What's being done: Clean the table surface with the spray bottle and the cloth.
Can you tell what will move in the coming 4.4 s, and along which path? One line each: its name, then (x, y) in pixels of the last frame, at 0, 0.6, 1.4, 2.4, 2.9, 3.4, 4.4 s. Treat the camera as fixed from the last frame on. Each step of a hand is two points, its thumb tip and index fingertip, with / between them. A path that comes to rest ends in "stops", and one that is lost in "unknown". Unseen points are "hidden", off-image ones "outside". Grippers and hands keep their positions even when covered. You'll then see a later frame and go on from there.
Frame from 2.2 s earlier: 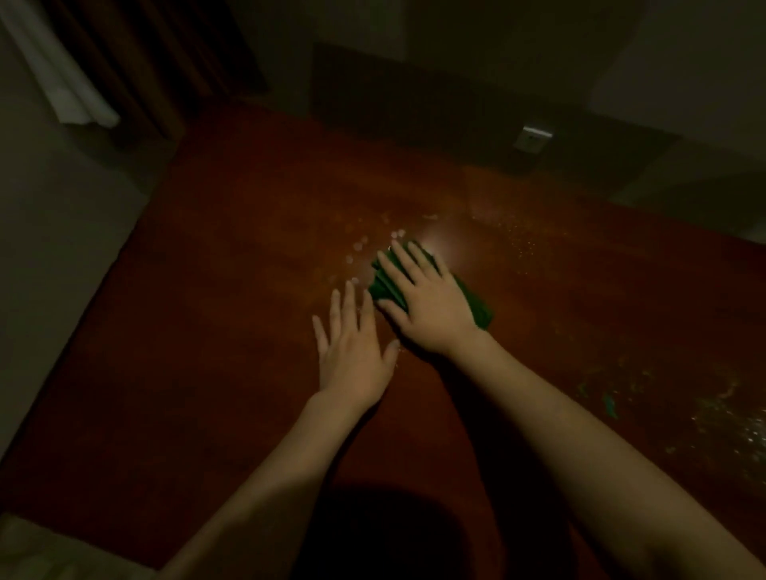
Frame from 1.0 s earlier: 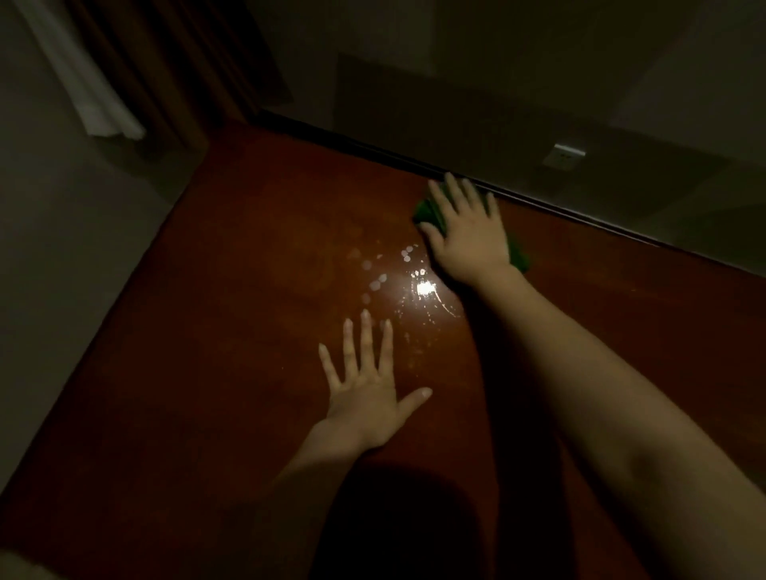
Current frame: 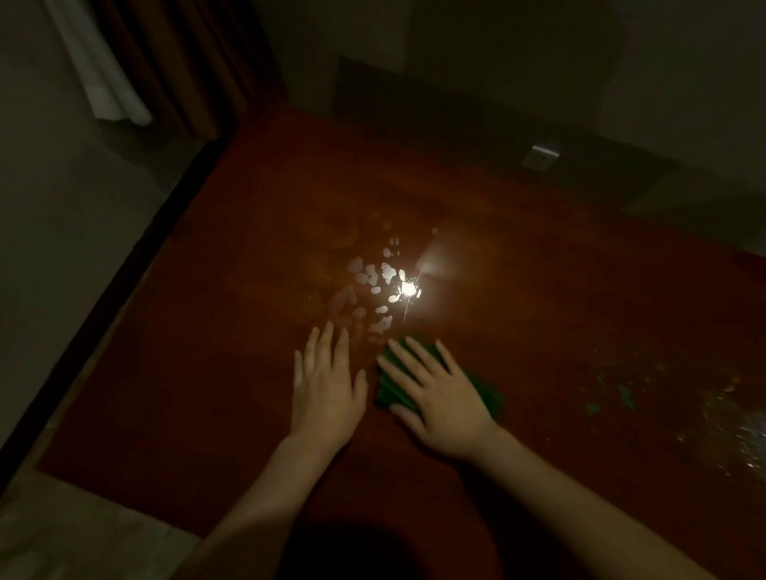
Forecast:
green cloth: (433, 383) (410, 381) (381, 548) outside (392, 535) (536, 439) (520, 349)
left hand: (362, 359)/(339, 316) (341, 418)/(323, 368) (287, 524)/(294, 462) (244, 512)/(252, 458) (318, 494)/(327, 445) (404, 471)/(409, 428) (454, 337)/(451, 300)
right hand: (391, 404)/(384, 357) (366, 382)/(369, 336) (334, 575)/(329, 510) outside/(387, 559) (339, 561)/(338, 496) (498, 413)/(524, 373) (483, 368)/(472, 322)

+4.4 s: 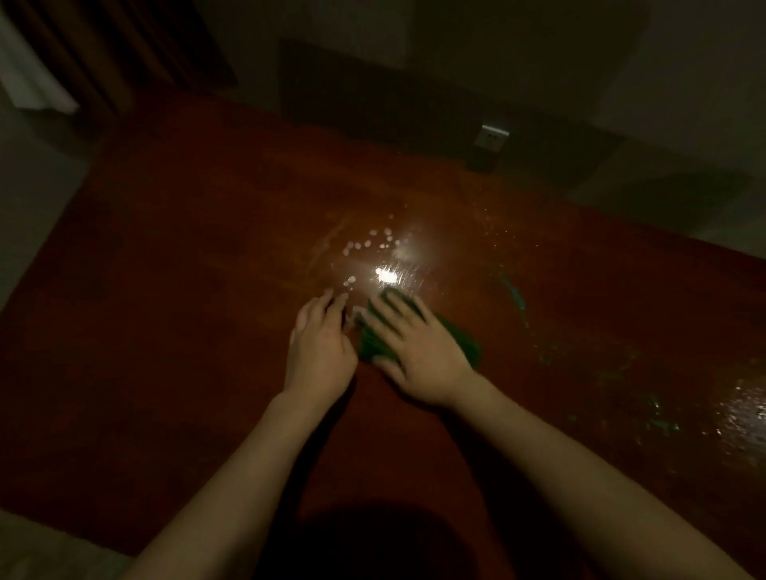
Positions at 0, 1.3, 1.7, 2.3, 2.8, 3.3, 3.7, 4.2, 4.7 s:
green cloth: (413, 335) (453, 191) (469, 384) (382, 424) (468, 348) outside (347, 463) outside (413, 553)
left hand: (337, 325)/(338, 287) (364, 313)/(361, 262) (315, 312)/(323, 280) (298, 368)/(300, 331) (264, 435)/(273, 389) (229, 504)/(235, 453) (211, 541)/(224, 485) (302, 535)/(315, 479) (343, 485)/(353, 435)
right hand: (373, 356)/(366, 309) (416, 177)/(424, 144) (437, 413)/(411, 374) (340, 452)/(323, 405) (429, 328)/(454, 290) outside/(341, 551) (297, 462)/(310, 409) outside/(436, 539) outside/(365, 515)

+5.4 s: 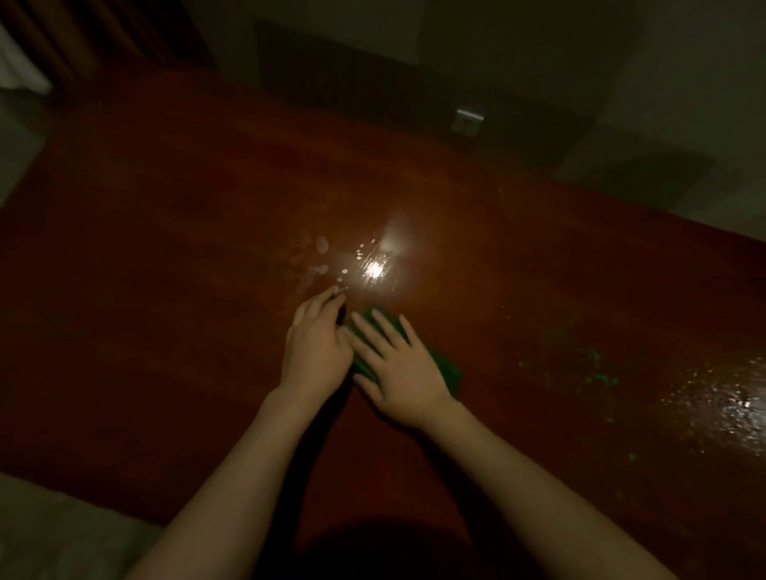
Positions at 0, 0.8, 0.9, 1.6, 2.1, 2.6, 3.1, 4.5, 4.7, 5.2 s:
green cloth: (400, 356) (489, 286) (537, 266) (459, 397) (457, 176) (496, 295) (388, 368) (320, 442) (317, 548) (438, 404)
left hand: (333, 320)/(338, 286) (383, 265)/(378, 227) (383, 264)/(379, 221) (352, 263)/(360, 232) (358, 283)/(360, 244) (358, 292)/(351, 258) (314, 327)/(312, 292) (220, 507)/(245, 472) (218, 503)/(239, 480) (261, 476)/(277, 442)
right hand: (354, 371)/(351, 329) (449, 290)/(451, 255) (500, 254)/(516, 221) (432, 434)/(396, 383) (420, 165)/(431, 130) (457, 306)/(450, 264) (352, 397)/(338, 356) (265, 447)/(277, 393) outside/(261, 523) (395, 390)/(413, 345)

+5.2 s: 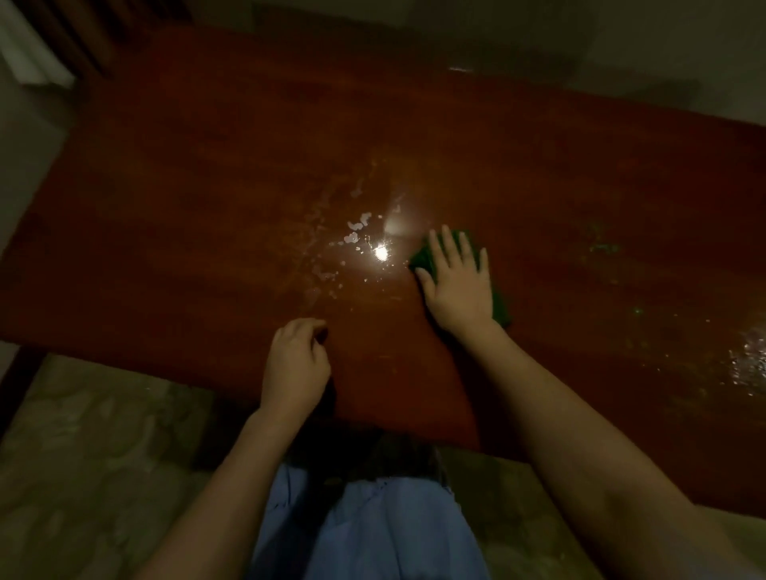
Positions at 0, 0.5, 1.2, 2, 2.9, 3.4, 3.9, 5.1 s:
green cloth: (457, 277) (524, 358) (468, 439) (520, 337) (569, 224) (516, 122) (589, 146) (505, 239)
left hand: (309, 339)/(319, 316) (396, 317)/(391, 280) (386, 338)/(389, 307) (456, 272)/(456, 245) (483, 191)/(467, 163) (478, 188)/(469, 157) (456, 205)/(451, 175) (432, 295)/(429, 255)
right hand: (417, 267)/(430, 230) (482, 367)/(470, 332) (439, 471)/(411, 432) (485, 354)/(472, 320) (533, 234)/(521, 207) (483, 124)/(483, 94) (554, 137)/(557, 111) (467, 239)/(466, 206)

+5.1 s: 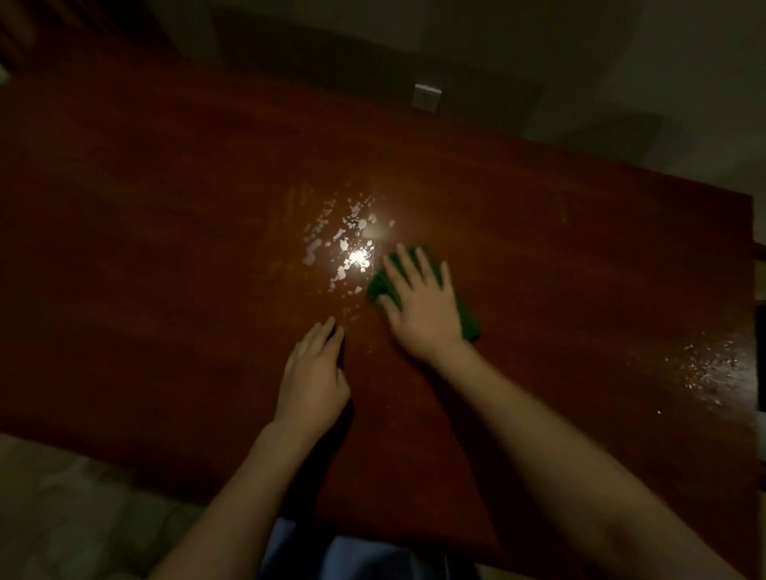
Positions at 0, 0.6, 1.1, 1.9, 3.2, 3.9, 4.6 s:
green cloth: (421, 295) (460, 350) (422, 527) (432, 529) (457, 434) (539, 343) (587, 218)
left hand: (333, 358)/(336, 312) (280, 437)/(288, 387) (289, 461)/(302, 414) (340, 434)/(347, 390) (333, 449)/(344, 405) (387, 376)/(390, 340) (460, 280)/(451, 241)
right hand: (379, 294)/(384, 257) (425, 323)/(449, 288) (378, 549)/(360, 495) (406, 561)/(373, 523) (409, 425)/(422, 379) (504, 319)/(532, 286) (558, 194)/(587, 170)

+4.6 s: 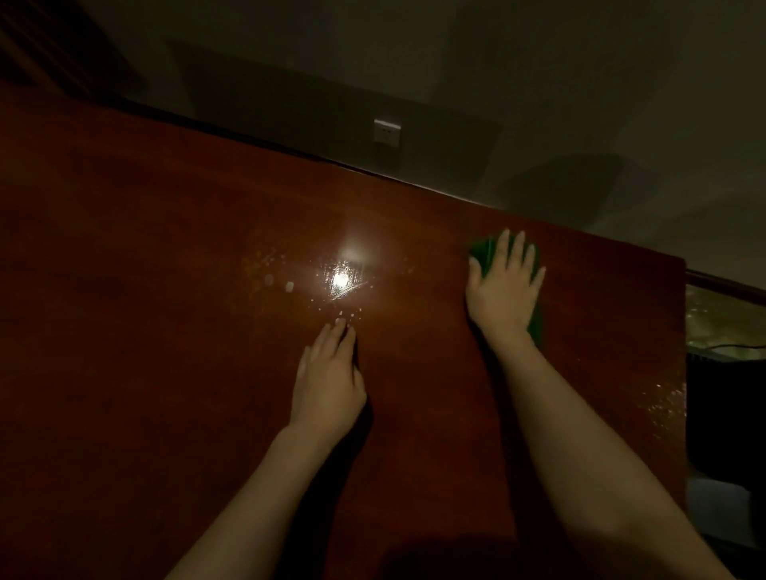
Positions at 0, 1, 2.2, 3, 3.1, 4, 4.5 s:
green cloth: (505, 283) (376, 264) (428, 468) (423, 537) (407, 490) outside outside
left hand: (351, 356)/(346, 310) (302, 350)/(312, 312) (224, 472)/(225, 425) outside/(188, 564) outside outside/(285, 535) (299, 535)/(309, 484)
right hand: (472, 257)/(506, 231) (335, 287)/(324, 251) (385, 502)/(364, 453) (371, 518)/(385, 460) (364, 464)/(392, 416) outside/(524, 572) outside

